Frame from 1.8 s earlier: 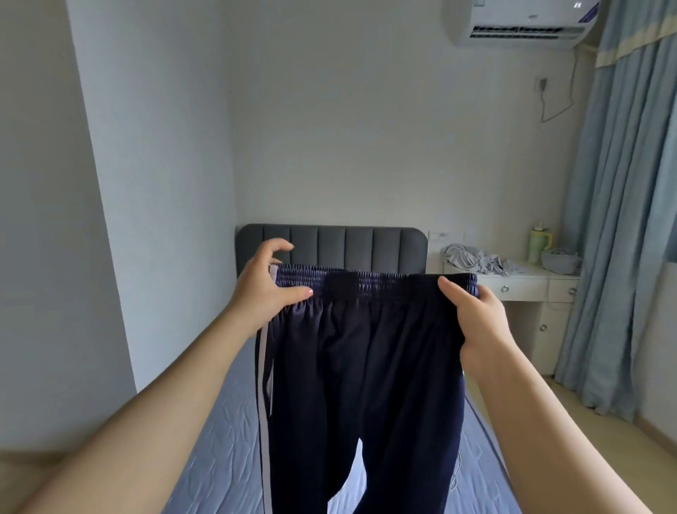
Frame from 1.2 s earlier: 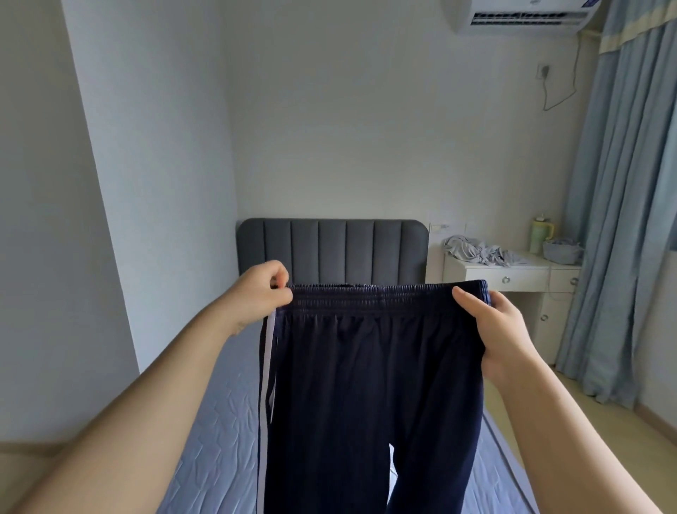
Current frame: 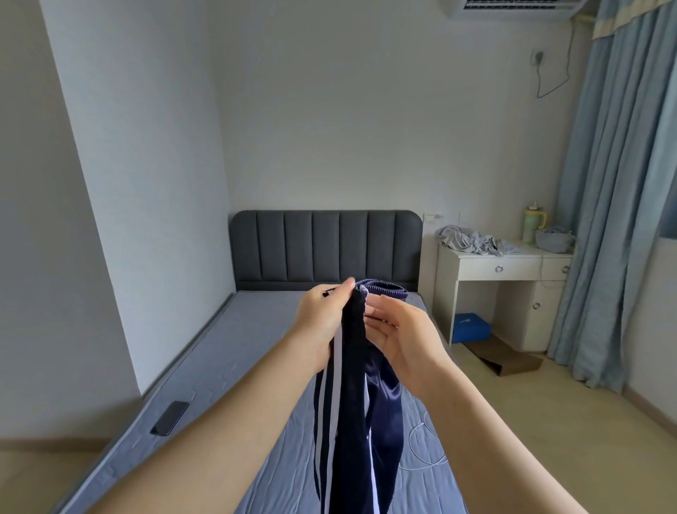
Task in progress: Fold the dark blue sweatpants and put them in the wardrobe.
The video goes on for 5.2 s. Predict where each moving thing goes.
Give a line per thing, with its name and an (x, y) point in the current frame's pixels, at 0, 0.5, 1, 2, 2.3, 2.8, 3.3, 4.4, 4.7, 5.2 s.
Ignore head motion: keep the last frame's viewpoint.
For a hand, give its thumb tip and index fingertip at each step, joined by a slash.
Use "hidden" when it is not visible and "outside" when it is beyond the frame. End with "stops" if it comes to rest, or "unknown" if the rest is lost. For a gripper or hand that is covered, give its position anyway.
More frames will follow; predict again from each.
dark blue sweatpants with white stripes: (360, 397) (351, 390) (349, 368) (317, 263) (318, 226) (325, 284) (308, 228) outside outside outside
left hand: (356, 277)/(364, 295) (329, 303)/(327, 278) (321, 309)/(330, 285) (256, 128)/(258, 129) (247, 64)/(255, 59) (275, 184)/(270, 191) (253, 97)/(262, 93) outside outside outside
right hand: (367, 303)/(351, 299) (384, 310)/(380, 280) (349, 273)/(354, 260) (351, 151)/(359, 143) (365, 81)/(361, 94) (348, 183)/(347, 187) (343, 120)/(338, 127) outside outside outside

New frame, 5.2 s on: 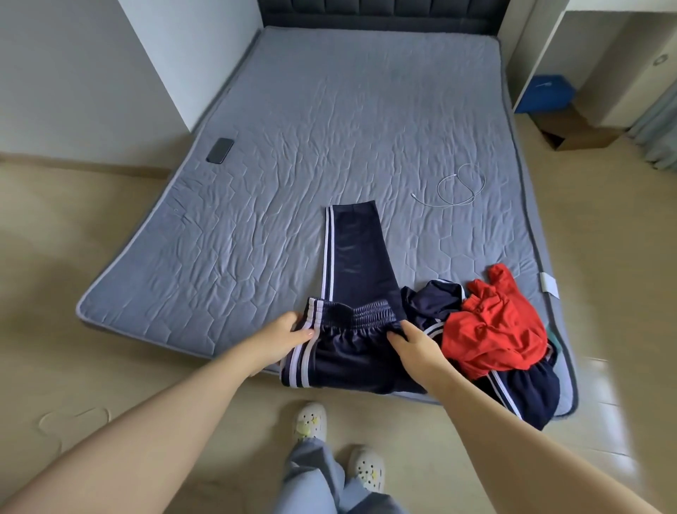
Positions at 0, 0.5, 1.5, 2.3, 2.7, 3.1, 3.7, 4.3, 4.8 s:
dark blue sweatpants with white stripes: (352, 313) (350, 287) (357, 272) (359, 277) (357, 281) (354, 309) (358, 275) (356, 286) (352, 295)
left hand: (315, 327)/(315, 324) (319, 266)/(317, 263) (343, 247)/(335, 229) (330, 341)/(345, 317) (326, 332)/(333, 342) (319, 344)/(318, 343) (331, 243)/(342, 242) (347, 292)/(337, 269) (339, 290)/(330, 275)
right hand: (389, 331)/(389, 340) (387, 274)/(383, 278) (363, 244)/(365, 227) (372, 349)/(361, 317) (376, 341)/(363, 335) (379, 346)/(377, 344) (379, 249)/(378, 239) (367, 286)/(384, 273) (364, 291)/(374, 281)

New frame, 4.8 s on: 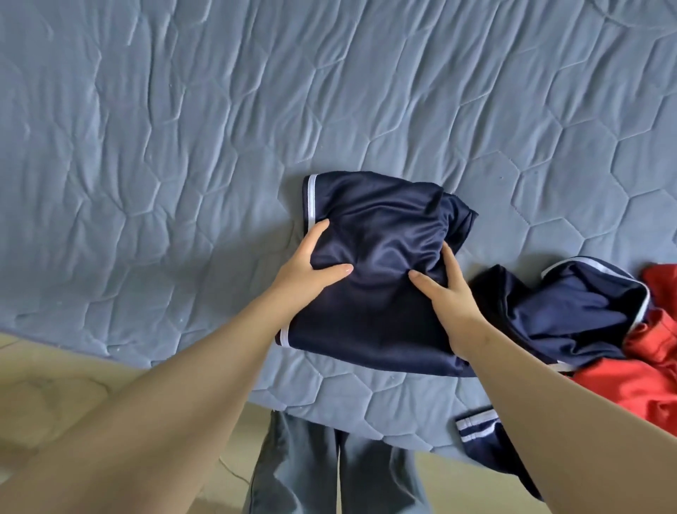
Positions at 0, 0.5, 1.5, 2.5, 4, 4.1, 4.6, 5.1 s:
dark blue sweatpants with white stripes: (379, 273) (340, 389) hidden hidden hidden hidden hidden hidden
left hand: (351, 264)/(330, 217) (277, 334)/(257, 295) unknown
right hand: (406, 270)/(431, 237) (395, 336)/(417, 284) unknown

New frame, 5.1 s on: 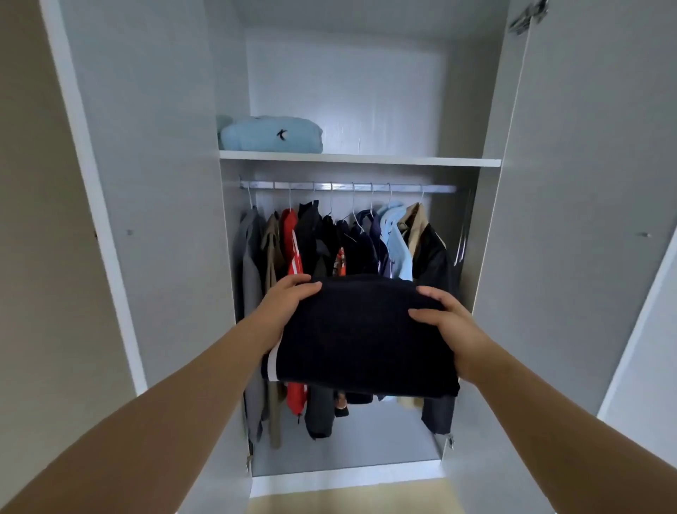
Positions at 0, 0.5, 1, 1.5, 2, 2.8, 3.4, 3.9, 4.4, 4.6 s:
dark blue sweatpants with white stripes: (363, 336) (375, 189) (386, 123) (364, 111) (359, 148) (357, 146) (356, 145) (362, 144) stops
left hand: (320, 281)/(316, 275) (337, 151)/(333, 147) (356, 87)/(350, 82) (344, 91)/(342, 79) (338, 143)/(335, 143) (345, 143)/(342, 146) (337, 142)/(328, 147) (353, 143)/(353, 155) (374, 171)/(379, 163) (377, 205)/(383, 198)
right hand: (406, 314)/(411, 288) (405, 174)/(409, 156) (414, 110)/(418, 95) (392, 106)/(395, 89) (381, 146)/(380, 149) (363, 142)/(364, 151) (364, 142)/(367, 150) (387, 146)/(396, 162) (399, 172)/(398, 160) (397, 204)/(397, 195)

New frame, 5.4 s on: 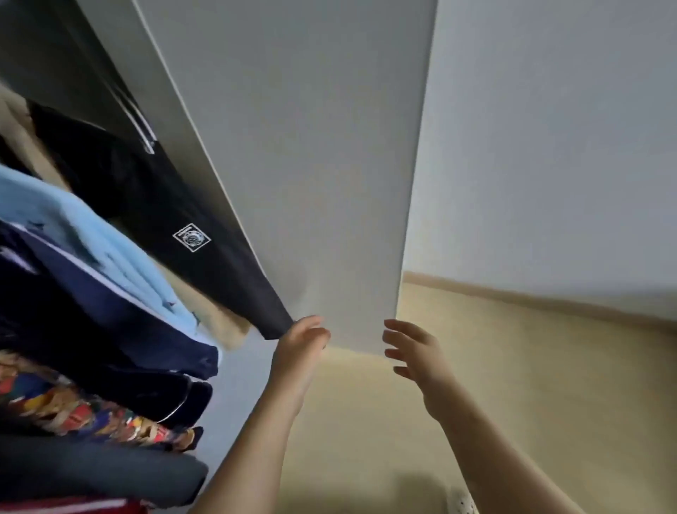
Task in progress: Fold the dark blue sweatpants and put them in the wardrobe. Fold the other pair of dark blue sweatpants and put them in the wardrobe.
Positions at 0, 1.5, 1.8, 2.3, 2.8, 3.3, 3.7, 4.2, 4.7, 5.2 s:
left hand: (324, 331)/(329, 314) outside unknown

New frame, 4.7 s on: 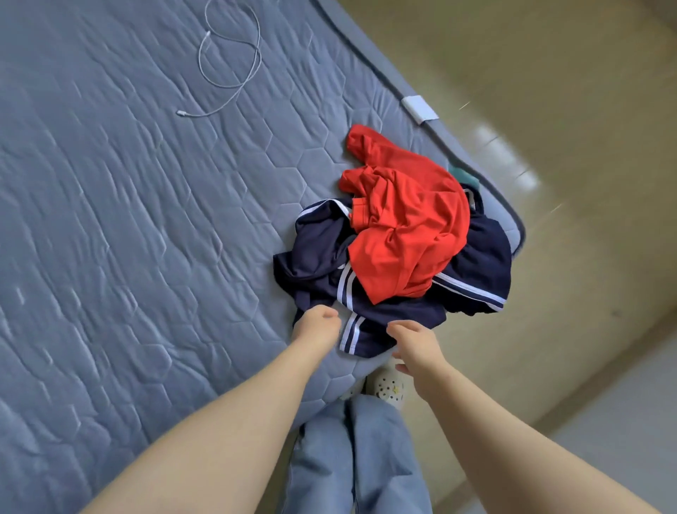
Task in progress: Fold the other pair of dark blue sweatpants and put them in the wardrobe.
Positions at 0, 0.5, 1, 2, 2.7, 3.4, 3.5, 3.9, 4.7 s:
dark blue sweatpants with white stripes: (370, 297) (368, 304) (357, 307) hidden hidden hidden hidden hidden hidden
left hand: (329, 320)/(339, 315) (326, 303)/(298, 278) (290, 324)/(292, 328) unknown
right hand: (390, 330)/(382, 327) (387, 324)/(379, 306) (376, 311)/(383, 313) unknown

